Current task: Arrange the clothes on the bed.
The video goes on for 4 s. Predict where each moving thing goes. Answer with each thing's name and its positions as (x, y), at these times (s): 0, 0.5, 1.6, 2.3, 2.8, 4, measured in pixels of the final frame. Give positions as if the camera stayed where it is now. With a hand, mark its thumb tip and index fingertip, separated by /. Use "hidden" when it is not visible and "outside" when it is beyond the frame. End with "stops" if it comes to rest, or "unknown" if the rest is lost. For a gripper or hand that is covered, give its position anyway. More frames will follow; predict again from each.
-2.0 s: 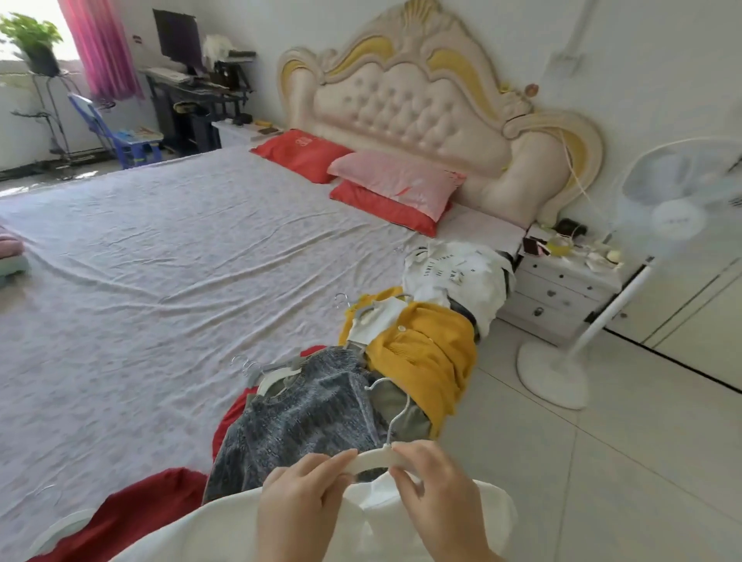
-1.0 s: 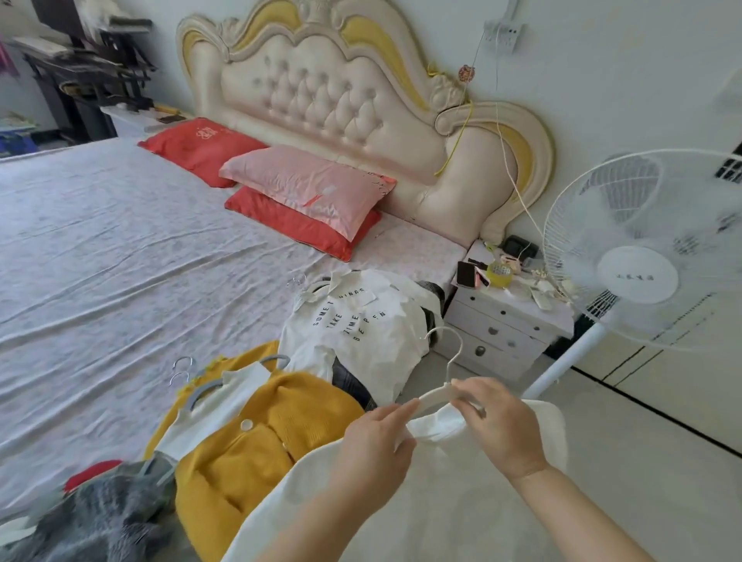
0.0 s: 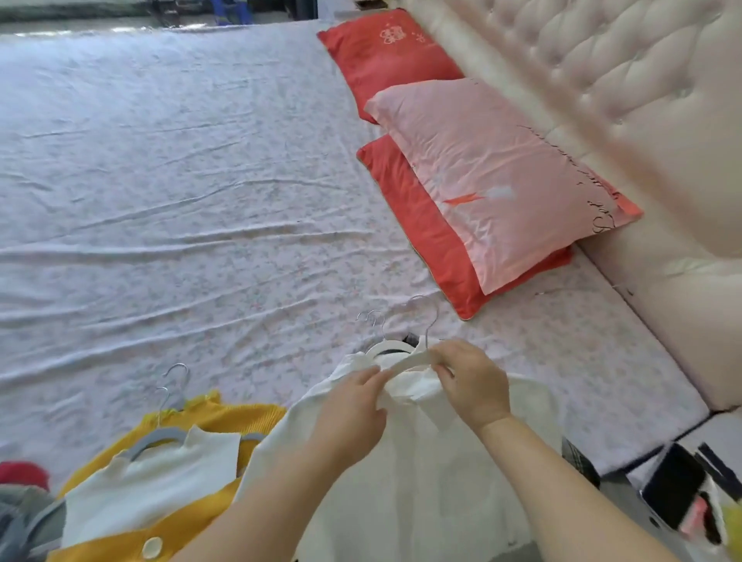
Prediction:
white collared shirt on hanger: (417, 481) (397, 451) stops
left hand: (385, 394)/(397, 353) (312, 433)/(308, 396) unknown
right hand: (438, 362)/(431, 352) (368, 438)/(359, 413) outside outside outside outside

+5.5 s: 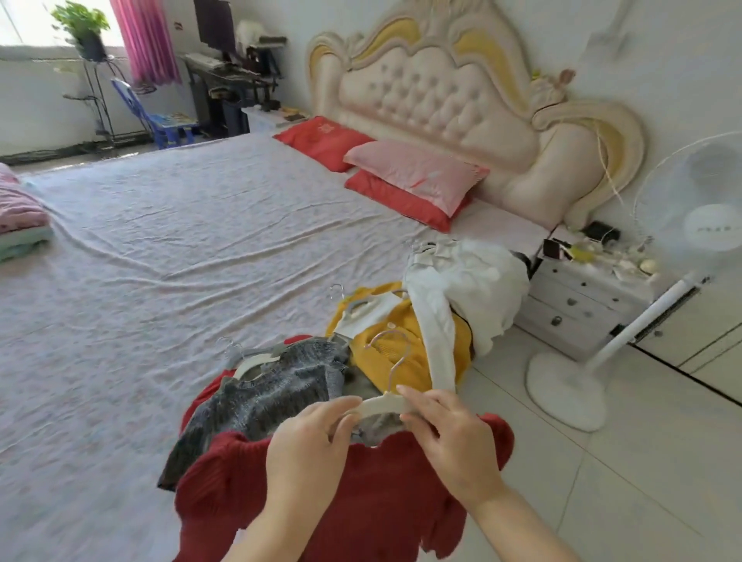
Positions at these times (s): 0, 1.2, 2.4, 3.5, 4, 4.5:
dark red sweater on hanger: (365, 498) (443, 339) (382, 330) stops
left hand: (357, 410)/(364, 398) (443, 260)/(439, 245) (356, 290)/(338, 286) (225, 378)/(213, 367) (224, 379)/(210, 369) (225, 373)/(209, 364)
right hand: (402, 415)/(400, 382) (462, 253)/(456, 240) (382, 279)/(371, 275) (256, 357)/(256, 352) (250, 355)/(247, 352) (253, 353)/(247, 349)

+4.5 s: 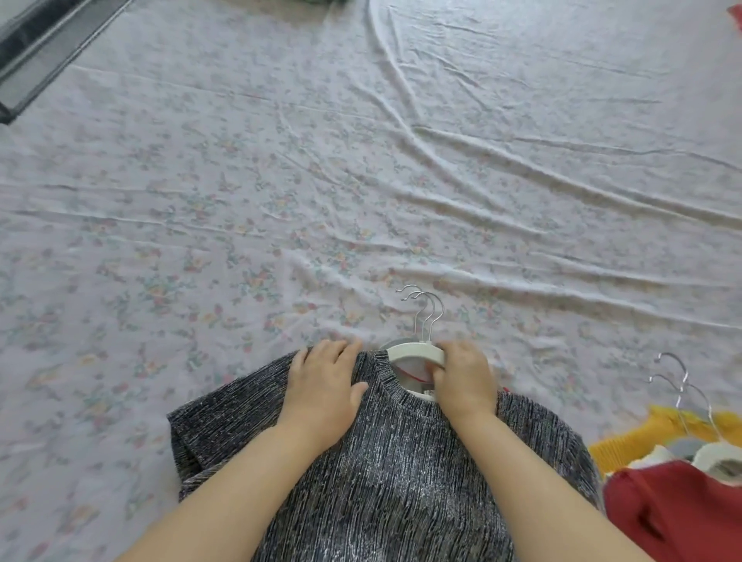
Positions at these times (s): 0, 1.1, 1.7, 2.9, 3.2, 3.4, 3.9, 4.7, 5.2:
bunch of grey and red tops on hangers: (388, 475) outside hidden outside outside outside outside outside hidden
grey speckled T-shirt on hanger: (388, 475) outside hidden outside outside outside outside outside hidden
right hand: (435, 359)/(432, 340) outside unknown

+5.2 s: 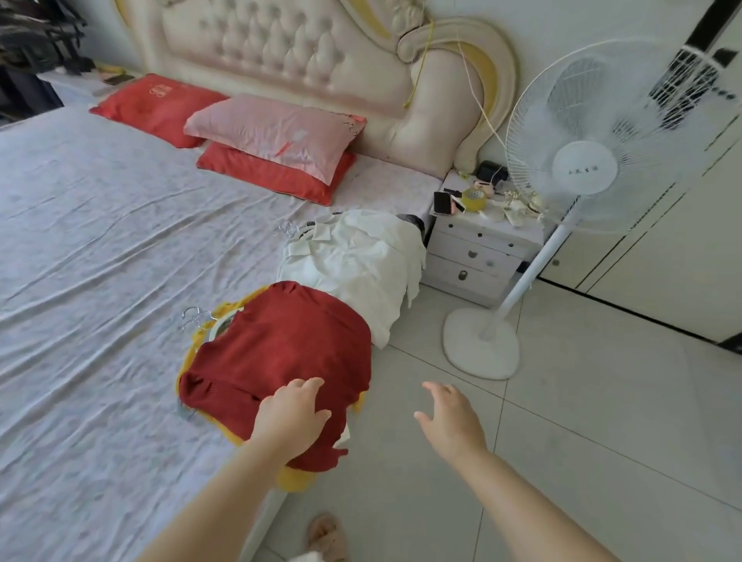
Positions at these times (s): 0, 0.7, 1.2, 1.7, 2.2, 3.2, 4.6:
bunch of white and plaid shirts on hangers: (357, 264) (357, 264) (357, 264) (357, 264) (347, 269) (351, 267) (385, 113)
left hand: (331, 402)/(325, 369) (369, 260)/(355, 248) (342, 231)/(328, 226) (306, 224)/(294, 223) (295, 236)/(283, 233) (302, 231)/(295, 231) (342, 35)/(337, 17)
right hand: (418, 405)/(425, 375) (427, 252)/(423, 240) (387, 213)/(381, 206) (325, 209)/(318, 207) (306, 237)/(300, 229) (314, 232)/(305, 222) (364, 20)/(356, 1)

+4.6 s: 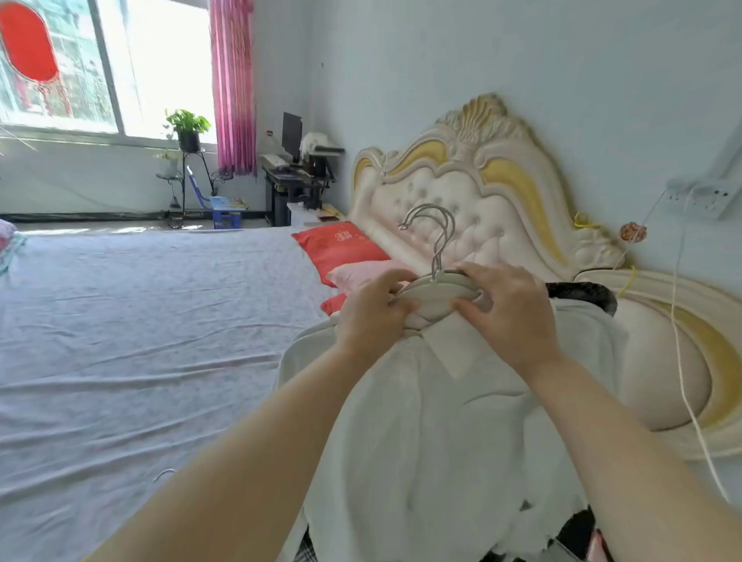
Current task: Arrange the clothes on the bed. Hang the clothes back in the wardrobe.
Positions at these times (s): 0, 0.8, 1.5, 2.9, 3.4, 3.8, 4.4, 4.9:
bunch of white and plaid shirts on hangers: (446, 429) outside hidden outside outside stops
right hand: (453, 297)/(458, 265) outside unknown

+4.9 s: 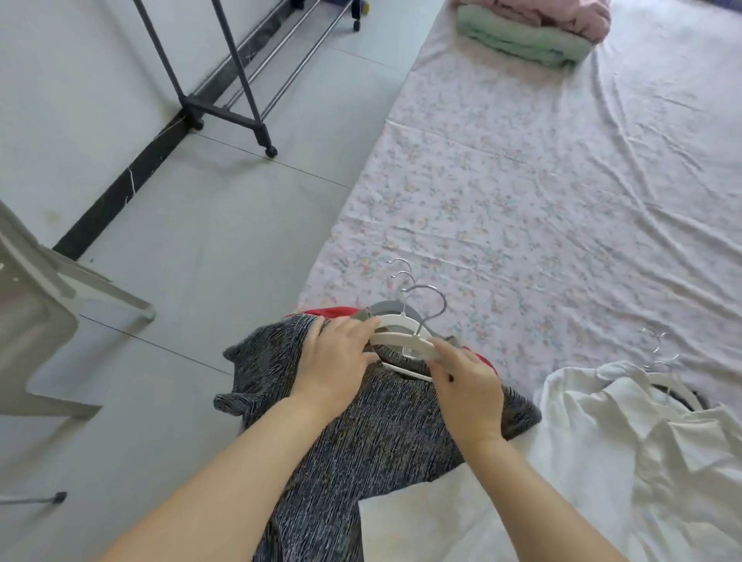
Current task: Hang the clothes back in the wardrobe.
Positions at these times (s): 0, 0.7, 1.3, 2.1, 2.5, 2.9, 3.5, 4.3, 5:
grey speckled T-shirt on hanger: (365, 446) outside hidden hidden hidden hidden hidden hidden hidden

